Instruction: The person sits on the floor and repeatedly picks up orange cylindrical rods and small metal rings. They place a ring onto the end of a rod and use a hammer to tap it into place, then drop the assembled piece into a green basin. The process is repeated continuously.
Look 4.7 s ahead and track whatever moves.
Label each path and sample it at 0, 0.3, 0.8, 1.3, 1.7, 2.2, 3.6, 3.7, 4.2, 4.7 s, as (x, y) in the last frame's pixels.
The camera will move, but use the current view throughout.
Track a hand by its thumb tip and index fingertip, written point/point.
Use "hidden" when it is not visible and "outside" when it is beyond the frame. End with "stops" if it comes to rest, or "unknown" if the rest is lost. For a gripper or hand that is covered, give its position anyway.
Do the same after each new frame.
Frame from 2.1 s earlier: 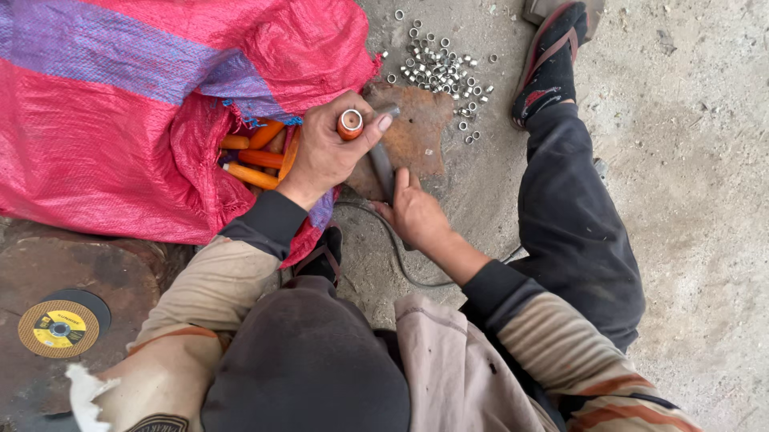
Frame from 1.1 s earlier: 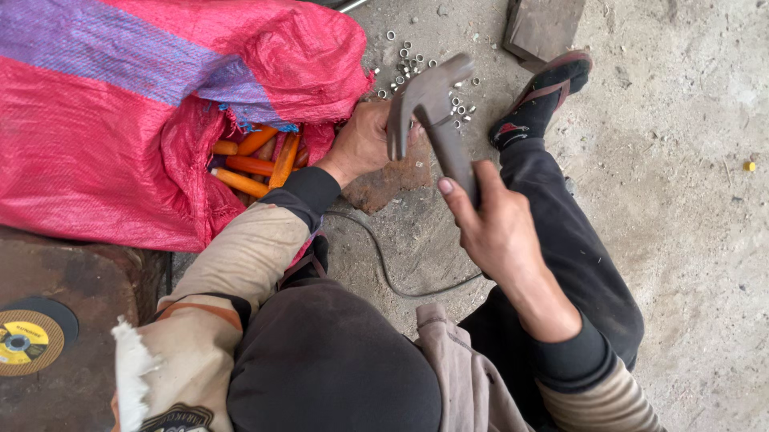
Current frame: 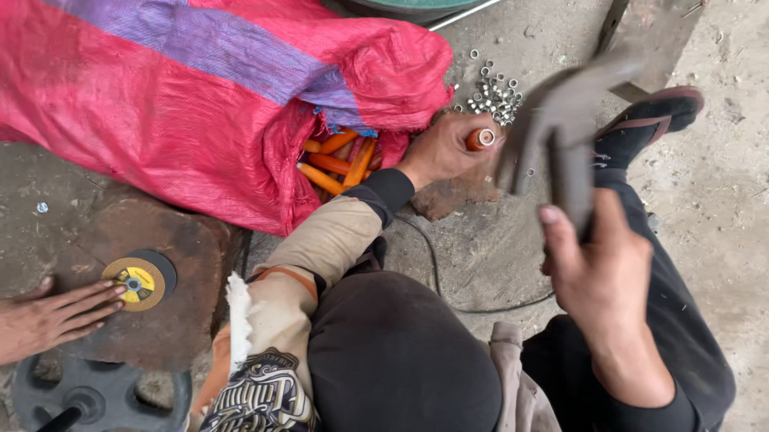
claw hammer: (571, 174) (495, 179) (493, 178) (495, 179) (501, 179) (570, 171) (508, 187) (507, 187) (573, 185) (593, 190)
orange rod with a metal ring on its end: (478, 140) hidden hidden hidden hidden (476, 134) hidden hidden (469, 127) (475, 144)
left hand: (497, 146)/(491, 132) (482, 153)/(489, 127) (477, 151)/(482, 128) (483, 154)/(486, 128) (484, 147)/(479, 133) (499, 148)/(482, 140) (496, 159)/(492, 147) (493, 157)/(493, 140) (495, 142)/(488, 128) (499, 154)/(479, 153)
right hand: (544, 211)/(565, 217) (486, 209)/(514, 208) (484, 208)/(516, 209) (485, 209)/(516, 210) (494, 200)/(524, 194) (540, 197)/(551, 212) (506, 205)/(537, 204) (494, 210)/(524, 211) (550, 200)/(549, 216) (562, 215)/(573, 209)

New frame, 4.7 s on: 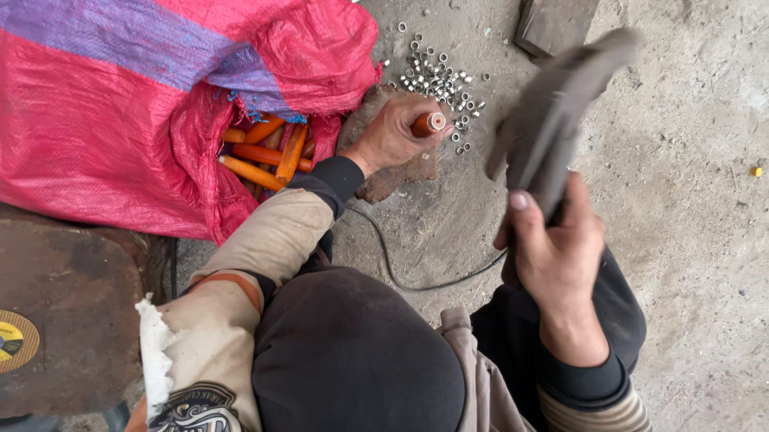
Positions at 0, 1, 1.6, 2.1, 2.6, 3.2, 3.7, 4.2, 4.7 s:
claw hammer: (543, 168) (526, 164) (538, 162) (528, 169) (498, 165) (487, 174) (485, 173) (477, 173) (533, 173)
orange rod with a metal ring on its end: (427, 125) (431, 120) (416, 145) (421, 149) (431, 128) (426, 139) (432, 140) (431, 136) (433, 127)
left hand: (451, 135)/(431, 134) (454, 133)/(440, 130) (453, 126)/(427, 108) (453, 124)/(443, 110) (452, 138)/(443, 127) (449, 144)/(452, 123) (458, 151)/(455, 132) (454, 153)/(454, 129) (455, 148)/(439, 134)
right hand: (516, 195)/(526, 189) (496, 194)/(511, 197) (519, 166)/(513, 178) (512, 174)/(506, 186) (480, 191)/(494, 198) (471, 194)/(495, 198) (468, 194)/(494, 198) (463, 193)/(499, 190) (518, 178)/(512, 189)

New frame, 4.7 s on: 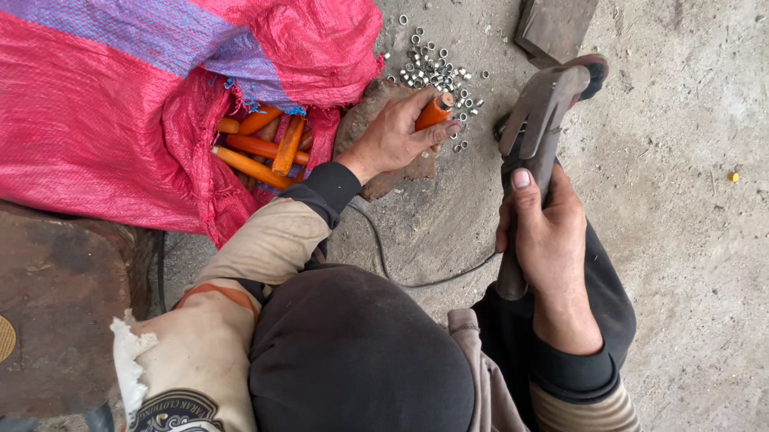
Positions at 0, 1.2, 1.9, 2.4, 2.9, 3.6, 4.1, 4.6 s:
claw hammer: (535, 166) (476, 174) (495, 167) (478, 168) (488, 185) (512, 236) (694, 351) (594, 280)
orange rod with a metal ring on its end: (433, 114) (439, 127) (430, 129) (424, 129) (425, 114) (517, 104) (581, 150) (524, 204)
left hand: (455, 136)/(438, 122) (463, 142)/(443, 130) (453, 143)/(455, 119) (448, 145)/(457, 111) (440, 126)/(435, 99) (582, 116)/(565, 66) (584, 180)/(578, 144) (501, 235)/(523, 193)
right hand: (520, 170)/(512, 181) (460, 191)/(485, 192) (479, 191)/(505, 193) (467, 189)/(487, 198) (475, 196)/(484, 206) (517, 213)/(498, 221) (686, 369)/(654, 337) (571, 300)/(552, 278)

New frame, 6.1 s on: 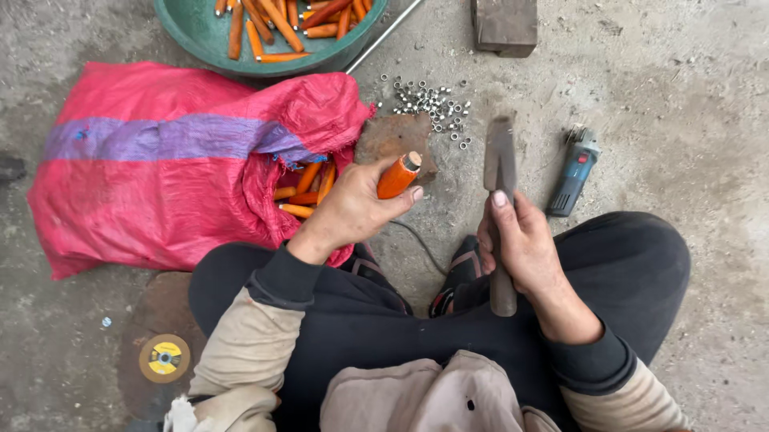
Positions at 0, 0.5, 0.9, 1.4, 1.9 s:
claw hammer: (502, 204) (487, 208) (491, 192) (466, 180) (456, 147)
orange rod with a metal ring on its end: (395, 179) (384, 201) (393, 138) (405, 135) (416, 139)
left hand: (421, 191)/(412, 182) (424, 196)/(413, 188) (418, 142)/(406, 136) (422, 131)/(415, 134) (429, 139)/(425, 139)
right hand: (497, 195)/(489, 216) (480, 197)/(474, 215) (473, 190)/(476, 200) (451, 190)/(470, 199) (426, 166)/(448, 162)

